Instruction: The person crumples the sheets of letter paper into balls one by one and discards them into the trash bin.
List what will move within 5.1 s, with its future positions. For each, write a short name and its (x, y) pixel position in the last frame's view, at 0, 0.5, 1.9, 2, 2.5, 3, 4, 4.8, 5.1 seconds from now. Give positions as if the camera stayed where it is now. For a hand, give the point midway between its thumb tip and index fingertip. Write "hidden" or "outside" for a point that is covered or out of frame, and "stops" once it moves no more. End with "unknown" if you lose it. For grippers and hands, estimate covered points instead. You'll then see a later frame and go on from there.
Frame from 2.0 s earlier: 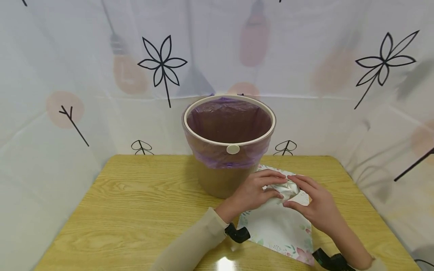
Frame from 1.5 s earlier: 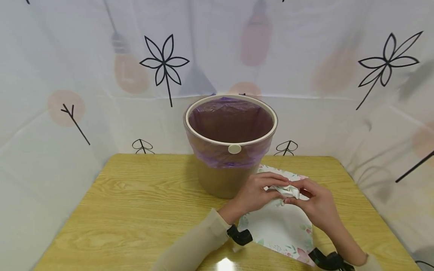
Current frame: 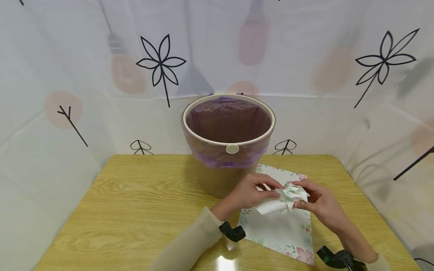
crumpled floral letter paper: (286, 196) (287, 194) (286, 184) (285, 185) (279, 187) (277, 189) (277, 193) (279, 189) (279, 189)
right hand: (298, 194) (301, 192) (293, 190) (292, 190) (285, 190) (287, 193) (283, 194) (288, 188) (286, 186)

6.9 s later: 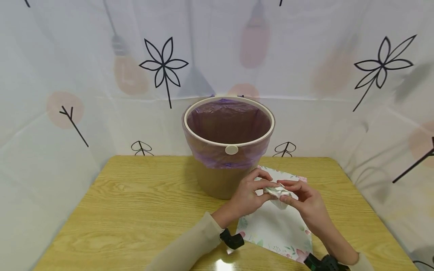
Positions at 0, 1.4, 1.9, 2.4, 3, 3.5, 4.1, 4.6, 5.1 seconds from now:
crumpled floral letter paper: (280, 193) (284, 189) (292, 179) (297, 168) (296, 158) (294, 139) (287, 116) (274, 107) (253, 118)
left hand: (285, 192) (237, 186) (201, 161) (187, 136) (194, 129) stops
right hand: (288, 195) (296, 191) (306, 179) (312, 167) (312, 157) (310, 135) (300, 110) (283, 99) (258, 109)

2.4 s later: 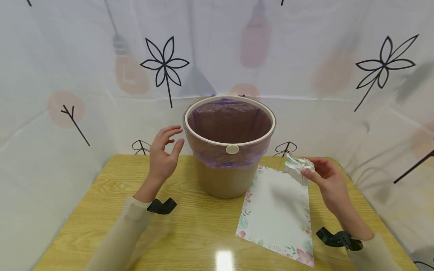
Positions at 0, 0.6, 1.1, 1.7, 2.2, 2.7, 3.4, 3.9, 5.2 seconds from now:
crumpled floral letter paper: (298, 168) (297, 158) (295, 139) (288, 116) (275, 107) (254, 118) (243, 125) (234, 140) (234, 140)
left hand: (188, 135) (195, 129) (195, 129) (195, 129) (195, 129) (195, 129) (195, 129) (194, 129) (189, 133)
right hand: (313, 167) (313, 157) (311, 135) (302, 110) (285, 99) (259, 109) (244, 114) (243, 114) (292, 123)

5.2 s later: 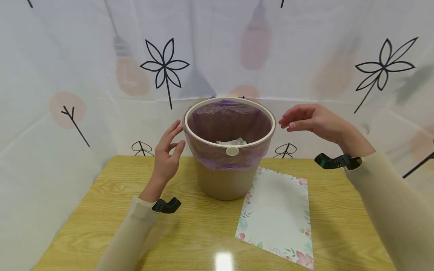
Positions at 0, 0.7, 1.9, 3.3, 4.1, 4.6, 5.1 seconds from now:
floral-bordered letter paper sheet: (277, 214) (277, 214) (276, 211) (278, 206) (274, 201) stops
left hand: (189, 134) (200, 167) (243, 216) (266, 206) (277, 201) (277, 199) (282, 194)
right hand: (292, 125) (304, 162) (304, 190) (300, 196) (292, 186) (290, 188) (288, 189)

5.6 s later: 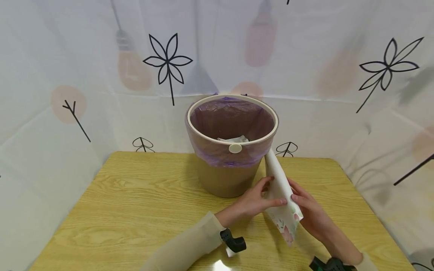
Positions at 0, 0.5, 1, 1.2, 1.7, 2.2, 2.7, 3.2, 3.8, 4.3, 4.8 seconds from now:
right hand: (294, 186) (295, 186) (292, 188) (290, 190) (288, 189) (290, 188) (289, 190) (288, 189) (291, 190) (291, 192) (290, 194)

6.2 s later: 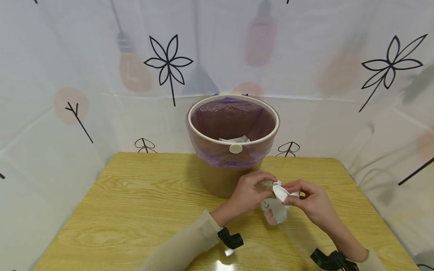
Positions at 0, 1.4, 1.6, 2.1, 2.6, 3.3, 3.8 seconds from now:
floral-bordered letter paper sheet: (279, 200) (283, 186) (284, 186) (287, 187) (284, 189) (284, 186) (285, 197)
left hand: (284, 189) (288, 193) (290, 195) (290, 195) (287, 195) (282, 196) (284, 202)

